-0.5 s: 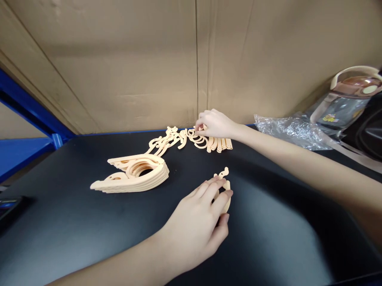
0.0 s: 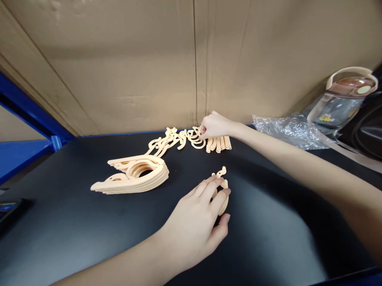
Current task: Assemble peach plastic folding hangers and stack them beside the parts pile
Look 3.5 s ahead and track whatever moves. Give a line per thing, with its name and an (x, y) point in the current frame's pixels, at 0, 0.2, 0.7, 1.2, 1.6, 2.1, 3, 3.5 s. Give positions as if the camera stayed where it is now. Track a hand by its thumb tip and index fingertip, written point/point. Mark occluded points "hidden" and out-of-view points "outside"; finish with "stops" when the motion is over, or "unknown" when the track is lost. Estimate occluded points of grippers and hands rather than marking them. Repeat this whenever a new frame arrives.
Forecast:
peach plastic hanger hook: (199, 139) (198, 131) (211, 166) stops
peach plastic folding hanger body: (223, 189) (225, 193) (234, 209) (228, 205) (228, 204) stops
left hand: (225, 214)/(232, 195) (224, 216)/(231, 209) (224, 217)/(240, 203) (223, 213)/(230, 201) (224, 209)/(229, 201) (223, 209)/(230, 202) (227, 211)/(230, 196) (226, 209)/(230, 196)
right hand: (200, 136)/(208, 138) (201, 127)/(204, 131) (212, 161)/(219, 165) (246, 205)/(239, 189) (248, 206)/(228, 180) (248, 205)/(232, 182) (243, 151)/(238, 149) (232, 137)/(225, 139)

